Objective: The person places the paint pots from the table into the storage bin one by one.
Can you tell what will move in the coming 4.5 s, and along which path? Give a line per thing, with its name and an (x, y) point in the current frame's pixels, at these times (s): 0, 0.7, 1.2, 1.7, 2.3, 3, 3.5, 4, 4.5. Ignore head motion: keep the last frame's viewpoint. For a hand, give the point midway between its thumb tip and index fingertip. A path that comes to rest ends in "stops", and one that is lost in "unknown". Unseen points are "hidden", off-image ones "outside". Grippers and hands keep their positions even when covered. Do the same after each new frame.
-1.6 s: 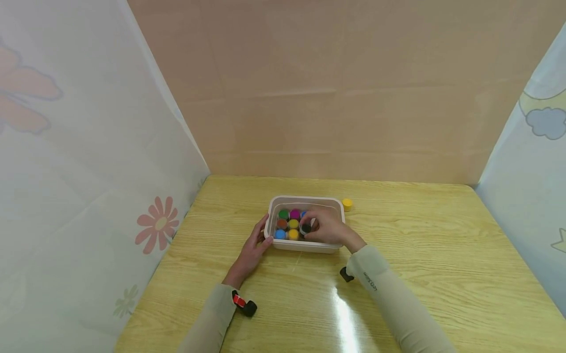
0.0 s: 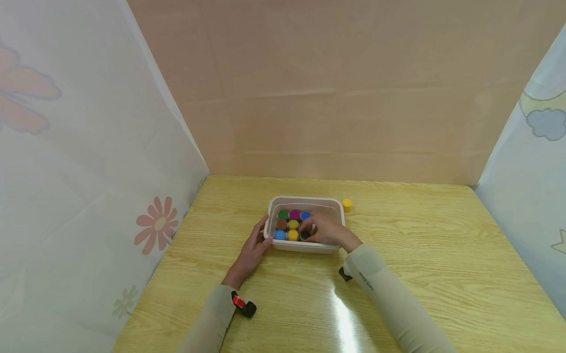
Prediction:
right hand: (306, 240) (307, 240) (307, 240) (308, 225) (332, 197) (351, 198) (350, 204) (351, 204) (355, 203)

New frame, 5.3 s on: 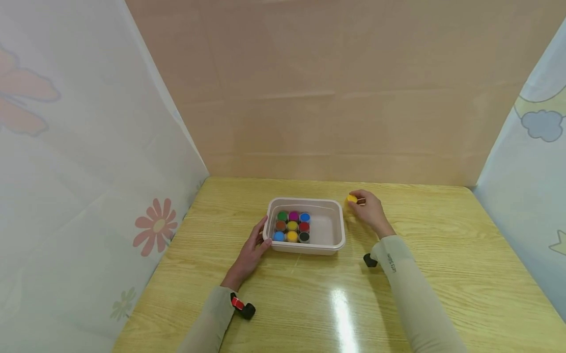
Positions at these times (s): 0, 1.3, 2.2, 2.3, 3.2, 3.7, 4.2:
yellow-lidded paint pot: (351, 199) (349, 189) (348, 188) (348, 187) (338, 191) (328, 196) (322, 202)
right hand: (355, 199) (356, 185) (350, 186) (349, 185) (340, 189) (332, 194) (323, 202)

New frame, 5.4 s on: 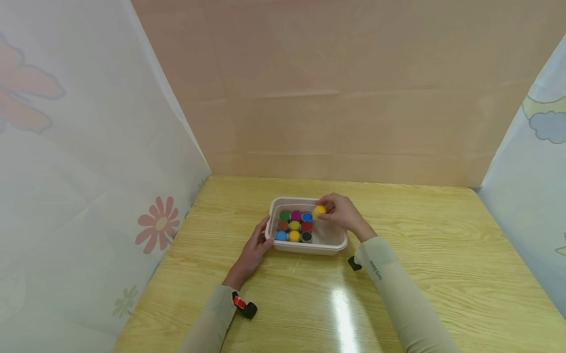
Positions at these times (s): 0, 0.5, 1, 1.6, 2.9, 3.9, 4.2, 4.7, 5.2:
right hand: (322, 213) (322, 216) (322, 218) (320, 221) (321, 220) (344, 218) (345, 222) stops

